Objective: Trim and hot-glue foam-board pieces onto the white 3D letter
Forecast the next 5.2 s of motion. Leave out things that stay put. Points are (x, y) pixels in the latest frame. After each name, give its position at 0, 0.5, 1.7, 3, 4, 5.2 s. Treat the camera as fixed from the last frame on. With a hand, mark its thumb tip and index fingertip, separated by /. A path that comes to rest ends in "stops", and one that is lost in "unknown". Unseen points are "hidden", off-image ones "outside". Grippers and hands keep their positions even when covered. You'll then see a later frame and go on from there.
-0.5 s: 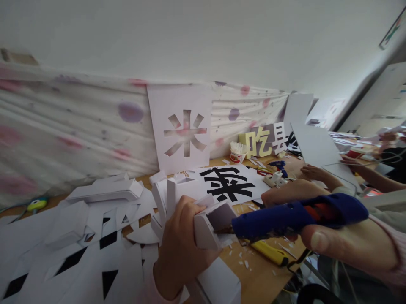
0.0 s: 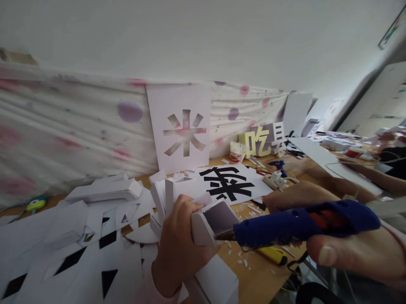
blue hot glue gun: (302, 225) hidden (260, 186) hidden (256, 203) (256, 203)
white 3D foam-board letter: (197, 241) (195, 241) (186, 227) hidden (211, 241) (208, 243)
small white foam-board square: hidden hidden hidden (247, 190) (286, 233) hidden
left hand: (209, 231)/(204, 217) (209, 228)/(202, 212) (201, 210)/(184, 196) unknown

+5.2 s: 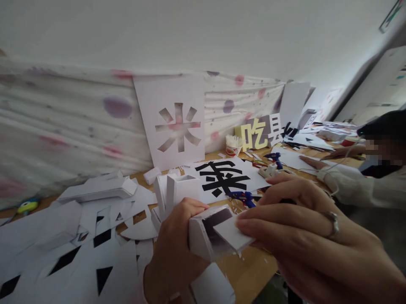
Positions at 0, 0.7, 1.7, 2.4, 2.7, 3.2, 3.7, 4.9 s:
small white foam-board square: hidden (227, 227) (220, 201) (230, 209) (231, 223) (227, 229) (224, 226) (214, 221)
left hand: (218, 235)/(211, 216) (216, 236)/(211, 218) (210, 238)/(208, 219) (211, 235)/(207, 217) (209, 231)/(207, 215) (209, 228)/(206, 214) (211, 230)/(205, 214) (210, 226)/(200, 211)

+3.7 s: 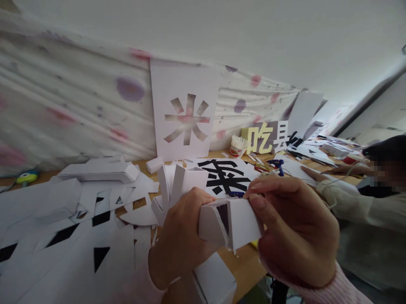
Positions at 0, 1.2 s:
small white foam-board square: (244, 223) (239, 216)
right hand: (252, 196)/(256, 191) (238, 233)/(233, 198)

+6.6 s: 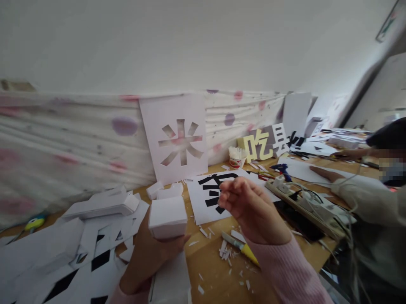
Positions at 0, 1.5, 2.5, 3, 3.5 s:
white 3D foam-board letter: hidden (175, 235) (172, 218) (173, 218) (177, 223)
small white foam-board square: hidden (173, 216) (168, 214) (169, 215) (178, 206)
right hand: (242, 179)/(236, 189) (172, 233)/(176, 197) (171, 227)/(169, 199) (169, 228)/(167, 205) (175, 235)/(176, 200)

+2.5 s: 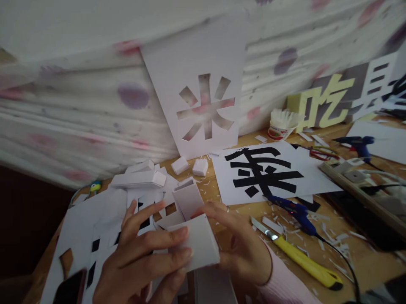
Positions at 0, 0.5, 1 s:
white 3D foam-board letter: (200, 249) (202, 247) (208, 264)
small white foam-board square: (195, 242) (197, 242) (208, 234)
right hand: (200, 263)/(195, 216) (198, 259)/(194, 222) (205, 264)/(204, 212)

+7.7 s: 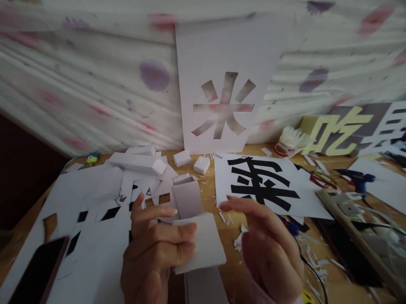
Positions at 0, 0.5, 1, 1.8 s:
white 3D foam-board letter: (197, 250) (206, 266) stops
small white foam-board square: (199, 242) (208, 238) (222, 232) (222, 231)
left hand: (177, 248)/(193, 258) (192, 253)/(206, 257) (205, 262)/(221, 253) (204, 250)/(220, 256)

